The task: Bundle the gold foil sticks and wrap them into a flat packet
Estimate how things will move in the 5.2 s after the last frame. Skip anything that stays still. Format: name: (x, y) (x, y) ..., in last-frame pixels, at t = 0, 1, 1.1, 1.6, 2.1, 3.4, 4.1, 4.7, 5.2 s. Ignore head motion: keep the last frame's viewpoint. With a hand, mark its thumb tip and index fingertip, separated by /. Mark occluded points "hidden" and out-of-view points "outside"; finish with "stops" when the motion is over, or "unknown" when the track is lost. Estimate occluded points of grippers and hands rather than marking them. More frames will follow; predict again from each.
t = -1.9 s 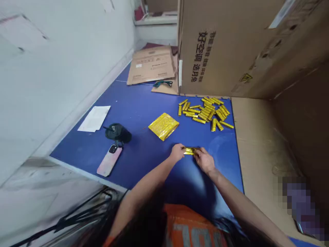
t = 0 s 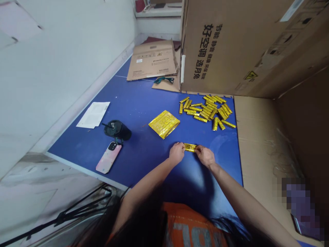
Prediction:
left hand: (183, 149)/(184, 149) (183, 148)/(183, 147) (183, 148)/(183, 147) (192, 163)/(191, 152) (190, 163)/(190, 152) (191, 167)/(189, 154) (190, 168)/(189, 154) (189, 159)/(188, 147) (188, 158)/(187, 146)
right hand: (196, 151)/(196, 151) (196, 151)/(196, 150) (196, 151)/(195, 150) (196, 151)/(195, 149) (190, 162)/(191, 153) (192, 164)/(192, 155) (189, 166)/(191, 154) (186, 157)/(189, 146) unknown

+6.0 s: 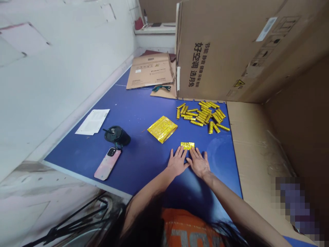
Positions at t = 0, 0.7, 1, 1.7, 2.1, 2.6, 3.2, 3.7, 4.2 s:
small folded gold foil sheet: (188, 146) (187, 146) (187, 146) (188, 146) (189, 151) (190, 150) (191, 155) stops
left hand: (188, 162)/(186, 150) (189, 163)/(185, 149) (191, 163)/(194, 151) (188, 160)/(188, 149) (187, 156)/(188, 151) (187, 158)/(190, 154) stops
right hand: (187, 158)/(189, 149) (188, 160)/(190, 150) (192, 160)/(189, 150) (189, 160)/(190, 150) (179, 169)/(183, 159) (190, 157)/(187, 157) (194, 151)/(194, 151) (194, 161)/(193, 160) (193, 158)/(192, 158)

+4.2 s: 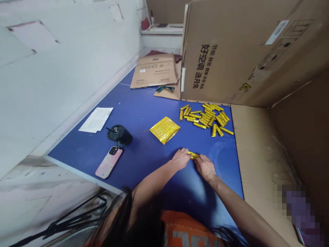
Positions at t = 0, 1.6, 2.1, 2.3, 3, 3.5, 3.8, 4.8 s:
left hand: (188, 159)/(192, 156) (186, 156)/(192, 154) (186, 156)/(186, 155) (186, 155)/(186, 154) (186, 155)/(184, 152) (186, 154)/(184, 150) (185, 153)/(185, 151) (186, 153)/(188, 153)

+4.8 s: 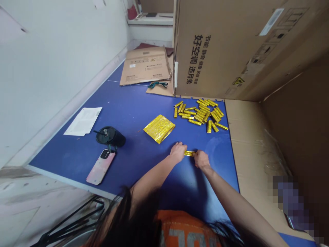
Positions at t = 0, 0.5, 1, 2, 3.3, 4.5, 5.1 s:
left hand: (182, 151)/(185, 152) (182, 152)/(184, 152) (190, 169)/(188, 154) (189, 169)/(187, 154) (183, 160)/(184, 156) (184, 153)/(184, 150) (184, 154)/(185, 154)
right hand: (192, 156)/(194, 154) (193, 156)/(194, 154) (192, 156)/(194, 154) (188, 166)/(191, 154) (194, 157)/(191, 155) (193, 151)/(192, 152) (188, 159)/(191, 162)

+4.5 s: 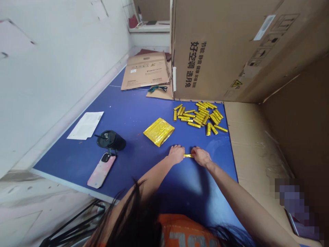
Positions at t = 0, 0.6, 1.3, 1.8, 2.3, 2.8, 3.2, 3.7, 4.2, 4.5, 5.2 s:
small folded gold foil sheet: (188, 156) (186, 159) (186, 166) (183, 161) (183, 158) (184, 158) (187, 155) (189, 156) (187, 156) (188, 156) (190, 160)
left hand: (184, 156)/(183, 153) (184, 157)/(185, 157) (187, 164)/(186, 163) (184, 155)/(181, 158) (187, 155)/(184, 158) (185, 149)/(182, 154) (182, 152)/(180, 156) (191, 169)/(188, 155) stops
right hand: (193, 154)/(192, 155) (188, 162)/(190, 165) (184, 167)/(186, 171) (184, 164)/(185, 171) (184, 161)/(184, 168) (184, 160)/(184, 167) (190, 154)/(190, 154) (191, 155)/(193, 155) (184, 167)/(187, 156) unknown

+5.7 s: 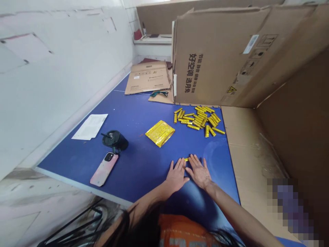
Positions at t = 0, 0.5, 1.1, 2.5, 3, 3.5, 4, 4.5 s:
left hand: (188, 177)/(186, 163) (189, 178)/(186, 162) (188, 171)/(189, 158) (189, 173)/(185, 159) (189, 173)/(186, 159) (190, 178)/(187, 163) (189, 178)/(186, 162) (184, 163)/(186, 163)
right hand: (186, 168)/(187, 159) (186, 170)/(189, 159) (186, 173)/(189, 163) (183, 165)/(185, 156) (187, 169)/(187, 159) (182, 169)/(183, 158) (192, 165)/(190, 158) (192, 162)/(190, 166)

